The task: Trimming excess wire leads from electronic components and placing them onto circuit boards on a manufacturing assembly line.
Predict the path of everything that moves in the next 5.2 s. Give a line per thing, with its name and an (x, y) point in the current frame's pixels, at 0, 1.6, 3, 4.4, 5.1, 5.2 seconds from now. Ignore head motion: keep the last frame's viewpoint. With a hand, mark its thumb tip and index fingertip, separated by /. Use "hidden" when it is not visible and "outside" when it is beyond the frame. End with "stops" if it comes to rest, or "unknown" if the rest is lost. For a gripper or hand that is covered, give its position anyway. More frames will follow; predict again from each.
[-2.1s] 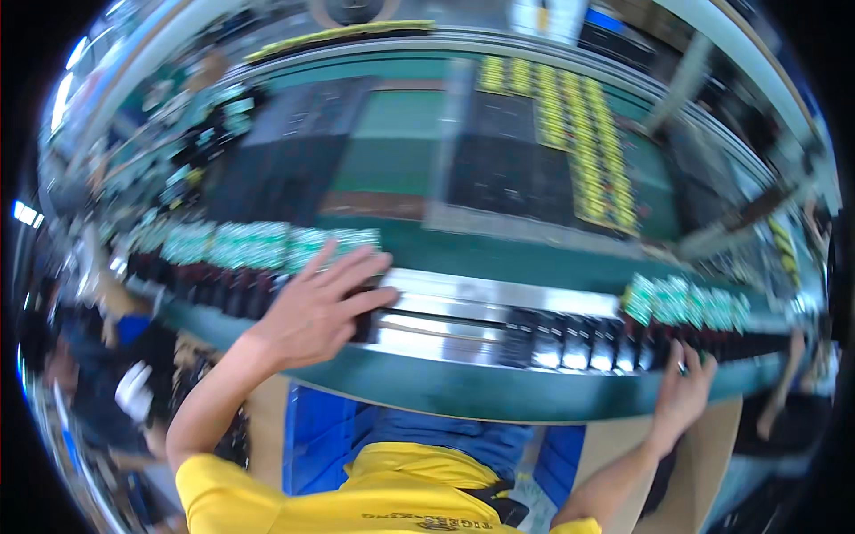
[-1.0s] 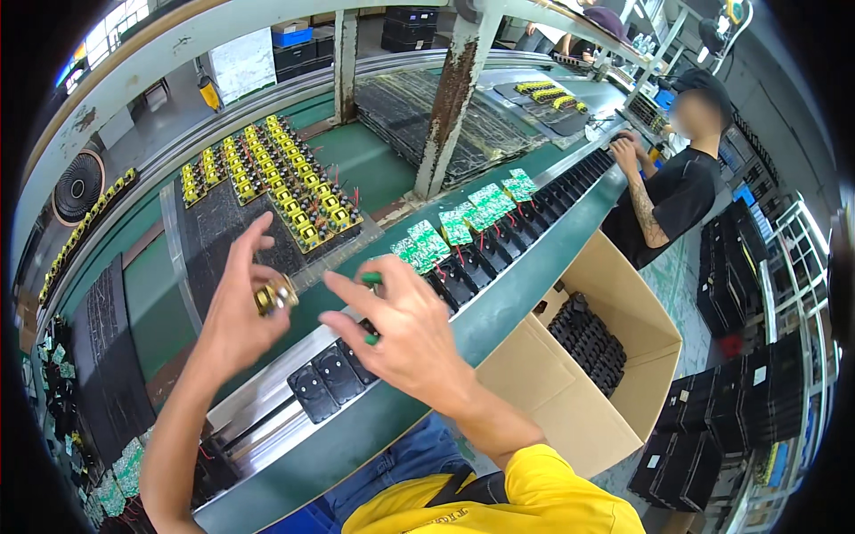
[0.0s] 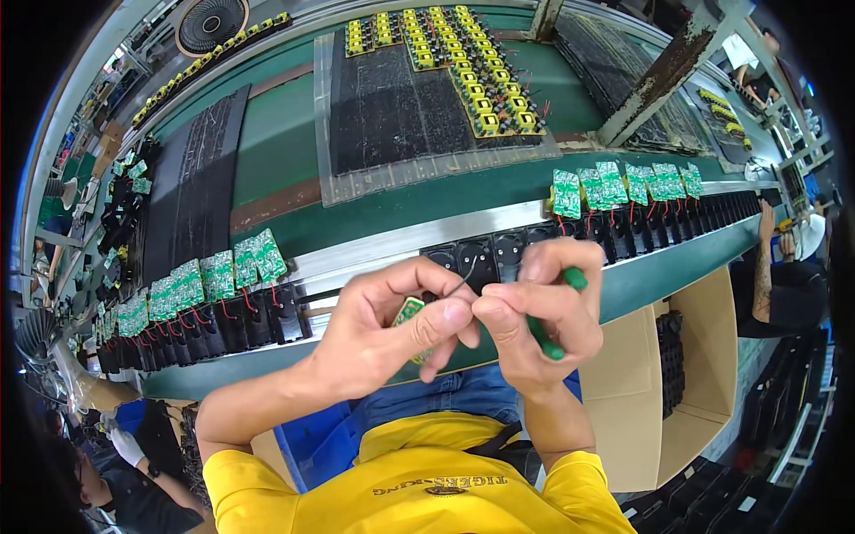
green-handled cutting pliers: (552, 316) (492, 316) (475, 239) (481, 315) stops
small circuit board with wire leads: (412, 324) (390, 259) (396, 272) (405, 267) (412, 266) (416, 264)
left hand: (460, 318)/(460, 310) (401, 270)/(398, 263) (403, 269)/(414, 263) (417, 268)/(426, 263) stops
right hand: (459, 308)/(476, 293) (465, 306)/(465, 291) (520, 183)/(475, 194) (475, 310)/(460, 296) stops

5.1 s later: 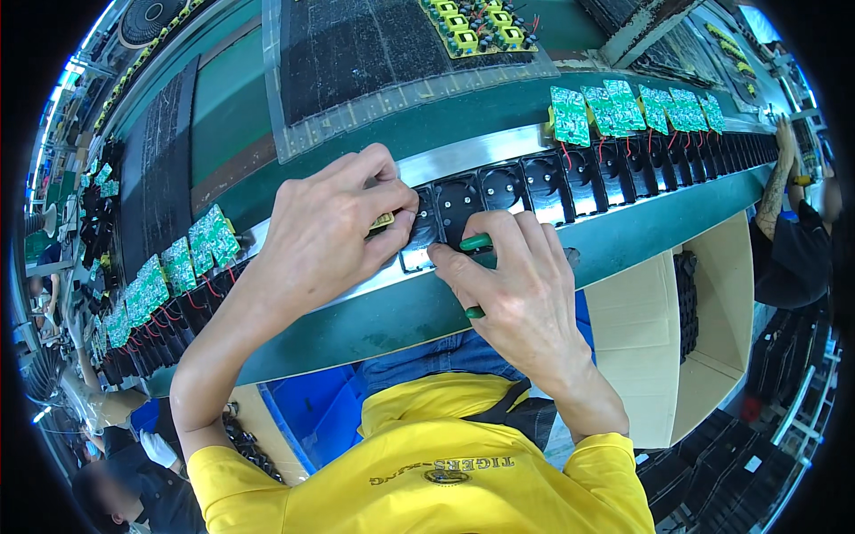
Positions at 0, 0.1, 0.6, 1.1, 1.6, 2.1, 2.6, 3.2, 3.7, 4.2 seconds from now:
green-handled cutting pliers: (474, 271) (475, 272) (476, 270) (482, 182) (452, 168) (502, 313) (512, 263) (667, 190) (633, 185) (559, 179)
small circuit board with wire leads: (381, 220) (385, 217) (403, 215) (404, 223) (405, 218) (406, 213) (376, 147) (279, 194) (218, 232) (218, 232)
small circuit board with wire leads: hidden hidden hidden hidden hidden outside outside outside outside (414, 148)
black plastic housing: (419, 234) (419, 234) (419, 234) (419, 234) (419, 234) (420, 237) (422, 239) (261, 295) stops
row of black plastic housings: (584, 182) (584, 182) (584, 182) (584, 182) (584, 182) (584, 182) (584, 182) (600, 182) stops
left hand: (392, 215)/(395, 209) (392, 215)/(393, 210) (400, 210)/(402, 201) (403, 224)/(398, 221) (415, 223)/(410, 214) (394, 240)/(399, 223) (405, 222)/(433, 180) (273, 212)/(285, 186) (399, 1)/outside (435, 194)/(472, 51)
right hand: (462, 265)/(445, 253) (459, 265)/(444, 253) (460, 266)/(444, 248) (503, 114)/(444, 121) (465, 88)/(429, 107) (421, 263)/(405, 222) (475, 252)/(472, 220) (650, 164)/(655, 165) (662, 188)/(671, 172) (485, 213)/(488, 131)

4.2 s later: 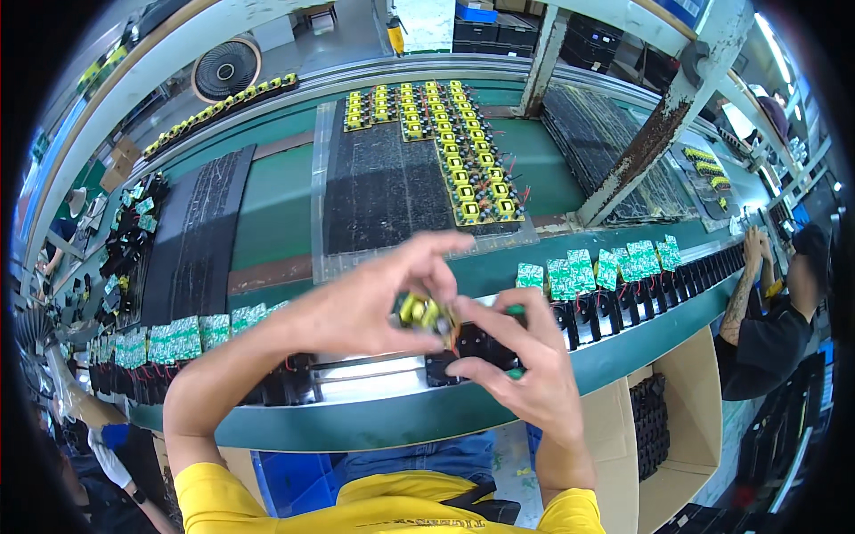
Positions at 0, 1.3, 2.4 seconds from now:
green-handled cutting pliers: (513, 336) (499, 387) (473, 388)
small circuit board with wire leads: (422, 314) (400, 366) (401, 336)
left hand: (430, 340)/(467, 245) (420, 372)/(420, 365) (409, 343)/(407, 340)
right hand: (462, 355)/(470, 303) (463, 384)/(457, 363) (447, 385)/(450, 367)

